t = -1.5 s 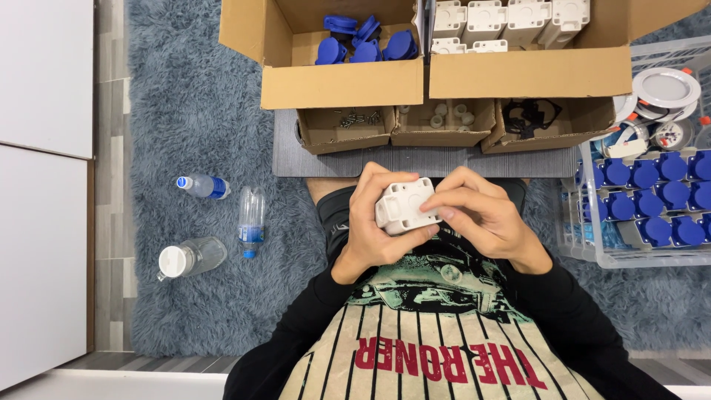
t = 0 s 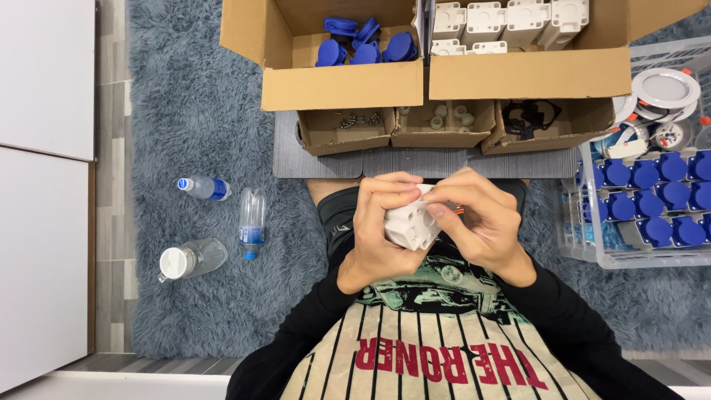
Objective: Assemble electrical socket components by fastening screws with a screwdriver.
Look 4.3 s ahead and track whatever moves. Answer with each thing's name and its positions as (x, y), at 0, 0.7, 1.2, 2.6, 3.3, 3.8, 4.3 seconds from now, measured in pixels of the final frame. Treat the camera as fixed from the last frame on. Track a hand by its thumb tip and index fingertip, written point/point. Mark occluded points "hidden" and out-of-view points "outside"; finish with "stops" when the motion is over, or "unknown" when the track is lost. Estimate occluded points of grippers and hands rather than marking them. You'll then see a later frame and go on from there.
left hand: (433, 220)/(419, 195) (426, 216)/(415, 189) (425, 215)/(416, 188) (424, 216)/(416, 189) (421, 217)/(413, 189) stops

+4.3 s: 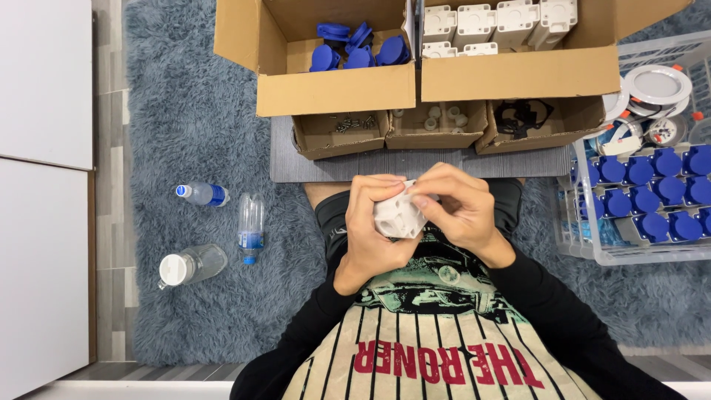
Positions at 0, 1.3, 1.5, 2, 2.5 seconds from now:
small white sticker: hidden hidden (412, 183) (426, 189) (439, 194)
right hand: (415, 194)/(410, 192) (415, 190)/(408, 188) (418, 192)/(412, 188) (423, 186)/(417, 183) (444, 193)/(443, 183)

